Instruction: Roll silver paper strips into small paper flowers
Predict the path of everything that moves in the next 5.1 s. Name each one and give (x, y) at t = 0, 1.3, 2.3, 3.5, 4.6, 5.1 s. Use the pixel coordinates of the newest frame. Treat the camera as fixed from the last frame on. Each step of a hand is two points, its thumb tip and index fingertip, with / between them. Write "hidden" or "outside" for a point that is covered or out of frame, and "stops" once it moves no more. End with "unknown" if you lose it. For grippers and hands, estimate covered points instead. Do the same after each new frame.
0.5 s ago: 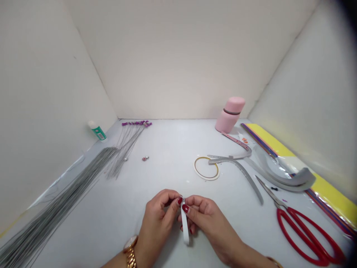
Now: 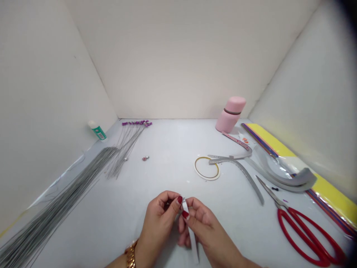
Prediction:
silver paper strip: (189, 220) (187, 204) (188, 210) (186, 201) stops
left hand: (182, 197)/(183, 203) (182, 209)/(192, 203) (187, 199)/(188, 205) (181, 205)/(189, 203) (183, 198)/(187, 203) (180, 203)/(186, 203)
right hand: (181, 206)/(182, 211) (189, 199)/(182, 219) (185, 201)/(181, 219) (187, 200)/(184, 213) (186, 204)/(182, 212) (186, 205)/(182, 215)

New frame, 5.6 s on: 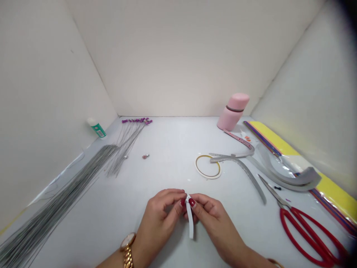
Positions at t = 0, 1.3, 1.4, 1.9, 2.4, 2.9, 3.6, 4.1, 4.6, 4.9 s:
silver paper strip: (189, 211) (192, 207) (191, 207) (186, 201) (186, 212) (187, 207) (184, 202) (186, 201) stops
right hand: (189, 196)/(180, 200) (188, 197)/(184, 201) (188, 198)/(183, 201) (184, 203)/(183, 211) (185, 201)/(181, 210) (186, 201)/(184, 208) (184, 204)/(184, 209) (190, 202)/(185, 202) (188, 202)/(184, 203) (188, 200)/(184, 203)

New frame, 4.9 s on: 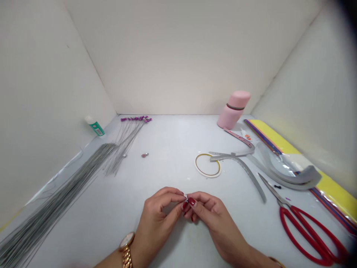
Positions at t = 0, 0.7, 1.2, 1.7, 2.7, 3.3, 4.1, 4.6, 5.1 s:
left hand: (182, 203)/(189, 201) (185, 205)/(188, 197) (186, 200)/(192, 199) (187, 199)/(187, 201) (186, 196)/(186, 198) (185, 195)/(190, 198) (186, 197)/(189, 199) (187, 198)/(188, 198) (184, 201)/(190, 199)
right hand: (188, 199)/(184, 203) (186, 201)/(185, 210) (188, 198)/(188, 208) stops

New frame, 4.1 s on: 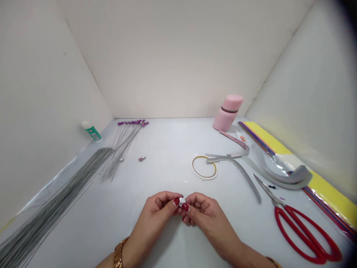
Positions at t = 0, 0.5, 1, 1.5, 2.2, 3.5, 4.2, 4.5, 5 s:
left hand: (183, 200)/(185, 202) (184, 201)/(185, 202) (181, 204)/(187, 202) (181, 198)/(186, 211) (182, 201)/(184, 198) (184, 204)/(185, 201) stops
right hand: (182, 203)/(184, 210) (183, 203)/(184, 211) (183, 201)/(184, 210) (188, 196)/(185, 204) (185, 205)/(189, 208) (183, 205)/(189, 206) stops

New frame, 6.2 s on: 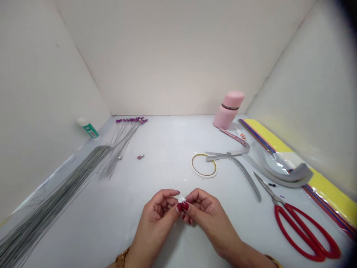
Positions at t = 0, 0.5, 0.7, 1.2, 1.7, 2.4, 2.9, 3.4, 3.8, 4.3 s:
silver paper strip: (181, 199) (183, 200) (183, 201) (182, 205) (182, 203) (182, 201) (184, 206) (183, 207) (182, 205) (181, 202)
left hand: (184, 204)/(182, 196) (185, 207)/(186, 198) (184, 207)/(186, 197) (185, 209)/(186, 200) (182, 206)/(187, 203) (181, 207)/(184, 197) (187, 207)/(189, 204) (184, 211)/(189, 203) (183, 209)/(190, 200) (177, 206)/(186, 192)
right hand: (182, 203)/(187, 207) (183, 204)/(184, 201) (183, 206)/(187, 209) (184, 203)/(185, 210) (184, 203)/(183, 201) (183, 202)/(186, 209) (185, 201)/(187, 207) (186, 199)/(188, 208) (186, 198)/(188, 206) (184, 201)/(185, 209)

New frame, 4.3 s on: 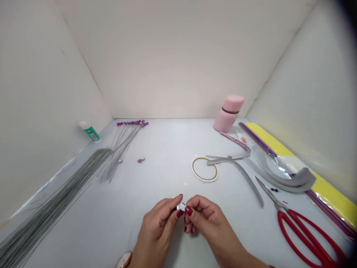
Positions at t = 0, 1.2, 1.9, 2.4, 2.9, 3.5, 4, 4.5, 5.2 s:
left hand: (177, 211)/(187, 197) (180, 204)/(177, 197) (182, 207)/(182, 202) (181, 209)/(185, 203) (181, 208)/(179, 204) (182, 208)/(181, 205) (179, 200)/(180, 197) (180, 201)/(182, 208) (183, 204)/(181, 199)
right hand: (185, 206)/(186, 214) (182, 205)/(180, 214) (183, 204)/(183, 215) (186, 205)/(184, 216) (185, 205)/(184, 218) (185, 203)/(185, 217) (184, 204)/(185, 218) (187, 200)/(185, 211) (192, 205)/(186, 202)

